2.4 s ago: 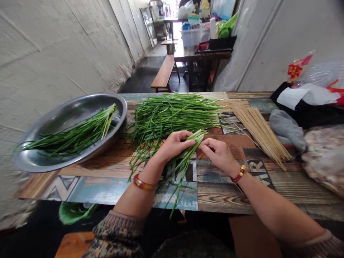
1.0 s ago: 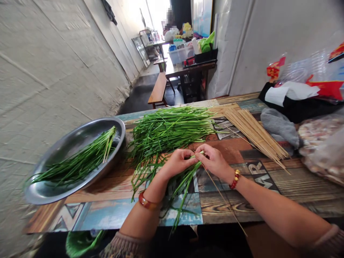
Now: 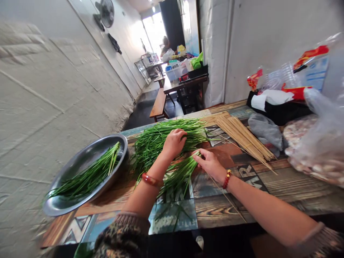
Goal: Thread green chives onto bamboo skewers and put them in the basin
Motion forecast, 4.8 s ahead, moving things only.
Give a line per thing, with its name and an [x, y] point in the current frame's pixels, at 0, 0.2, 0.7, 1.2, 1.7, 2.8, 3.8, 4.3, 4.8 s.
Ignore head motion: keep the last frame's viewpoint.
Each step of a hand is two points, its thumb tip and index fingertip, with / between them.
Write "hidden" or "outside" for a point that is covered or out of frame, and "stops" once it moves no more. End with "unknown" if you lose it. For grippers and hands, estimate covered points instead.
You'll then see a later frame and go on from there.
bamboo skewer threaded with green chives: [184, 171] [185, 170] [185, 173] [191, 189] [191, 192] [182, 171] stops
single green chive stalk: hidden hidden hidden hidden [173, 171] [169, 164] [170, 164] stops
left hand: [186, 138]/[188, 136] [185, 137]/[186, 134] [175, 154]/[175, 152] [179, 161]/[179, 157] [183, 164]/[185, 166] [182, 155]/[183, 156] stops
right hand: [192, 156]/[192, 157] [194, 156]/[192, 158] [194, 158]/[192, 158] [199, 176]/[200, 172] [197, 179]/[198, 176] [187, 157]/[185, 156] [187, 157]/[185, 157] [187, 158]/[185, 156] [187, 158]/[187, 148]

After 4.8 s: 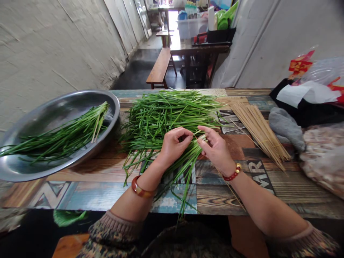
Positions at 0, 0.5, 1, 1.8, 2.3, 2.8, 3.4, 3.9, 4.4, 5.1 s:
single green chive stalk: [176, 143] [176, 143] [177, 145] [179, 150] hidden hidden hidden hidden hidden hidden
single green chive stalk: hidden hidden hidden hidden hidden hidden [182, 131] [180, 139] stops
left hand: [192, 136]/[194, 138] [191, 137]/[192, 139] [193, 139]/[196, 142] [195, 143]/[196, 146] [195, 140]/[195, 144] [193, 128]/[195, 127] [191, 129]/[194, 128] [194, 134]/[195, 134] [193, 135]/[196, 135] [194, 136]/[197, 138]
right hand: [198, 140]/[197, 129] [198, 140]/[197, 132] [198, 140]/[199, 136] [199, 138]/[198, 140] [198, 138]/[196, 138] [199, 137]/[197, 138] [202, 135]/[199, 136] [200, 137]/[197, 136] [200, 138]/[197, 137] [200, 138]/[201, 131]

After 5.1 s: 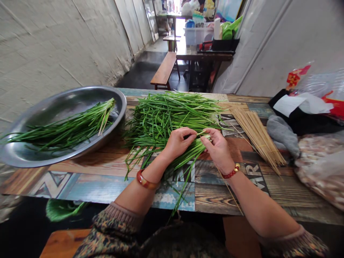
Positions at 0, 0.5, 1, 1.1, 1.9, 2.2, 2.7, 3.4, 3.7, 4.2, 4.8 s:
bamboo skewer threaded with green chives: [191, 152] [191, 153] [192, 149] [189, 146] [205, 143] [207, 149] [201, 147] [194, 146] [196, 143] [188, 151] [193, 171]
left hand: [196, 135]/[199, 138] [196, 138]/[199, 141] [196, 137]/[197, 139] [193, 133]/[194, 136] [215, 128]/[209, 136] [218, 132]/[207, 141] [214, 135]/[201, 139] [202, 149]/[201, 133] [196, 160]/[197, 128] [178, 154]/[187, 141] [190, 148]/[192, 145]
right hand: [201, 137]/[202, 131] [201, 138]/[202, 136] [214, 131]/[205, 130] [207, 134]/[202, 133] [225, 132]/[219, 135] [223, 134]/[215, 138] [217, 139]/[211, 128] [213, 136]/[208, 137] [211, 134]/[208, 137] [207, 145]/[204, 146] [211, 161]/[209, 163]

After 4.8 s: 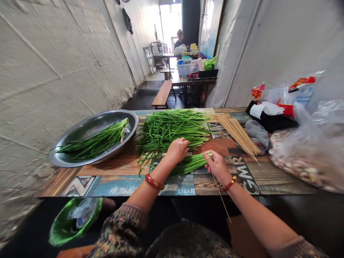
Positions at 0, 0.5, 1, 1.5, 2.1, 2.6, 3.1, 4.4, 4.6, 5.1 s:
bamboo skewer threaded with green chives: [191, 163] [190, 159] [187, 151] stops
single green chive stalk: [182, 145] [182, 142] [180, 139] [183, 137] [183, 138] [183, 137] [183, 138] [183, 140] [184, 141] hidden
left hand: [188, 148]/[189, 146] [189, 140]/[189, 142] [187, 136]/[190, 135] [191, 135]/[192, 136] [191, 135]/[194, 135] [191, 135]/[194, 135] [191, 135]/[194, 136] [190, 137]/[192, 139] [191, 139]/[193, 140] [193, 139]/[195, 143]
right hand: [203, 153]/[203, 157] [200, 147]/[198, 149] [195, 138]/[192, 139] [196, 137]/[192, 137] [196, 139]/[192, 137] [196, 139]/[191, 137] [196, 139]/[191, 137] [196, 140]/[196, 134] [196, 139]/[197, 135] [196, 138]/[196, 137]

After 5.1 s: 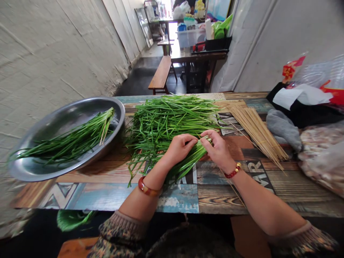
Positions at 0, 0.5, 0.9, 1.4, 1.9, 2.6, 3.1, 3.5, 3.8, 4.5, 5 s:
left hand: [197, 141]/[199, 145] [186, 132]/[189, 132] [183, 136]/[183, 138] [186, 139]/[184, 141] [189, 134]/[189, 136] [194, 138]/[196, 135] [194, 140]/[196, 132] [193, 138]/[196, 135] [194, 137]/[195, 139] stops
right hand: [202, 140]/[202, 137] [201, 143]/[200, 144] [201, 143]/[200, 144] [201, 143]/[199, 143] [200, 143]/[199, 143] [200, 144]/[199, 143] [202, 142]/[198, 139] [204, 140]/[200, 135] [203, 140]/[199, 132] [201, 142]/[198, 135] [201, 142]/[198, 135]

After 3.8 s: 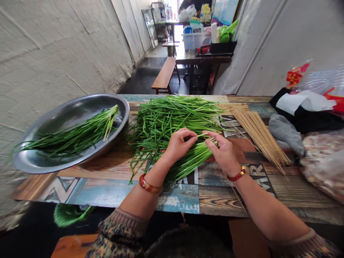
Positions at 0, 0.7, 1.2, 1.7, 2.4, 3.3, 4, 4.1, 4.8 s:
left hand: [197, 137]/[198, 140] [200, 137]/[201, 140] [199, 138]/[200, 140] [199, 138]/[201, 141] [200, 139]/[201, 142] [200, 140]/[200, 144] [201, 142]/[201, 147] [199, 142]/[201, 145] [196, 137]/[198, 135]
right hand: [206, 140]/[203, 133] [204, 142]/[201, 135] [204, 142]/[201, 136] [205, 141]/[201, 136] [206, 142]/[204, 136] [208, 138]/[203, 141] [207, 139]/[205, 146] [206, 141]/[205, 147] [204, 141]/[202, 145]

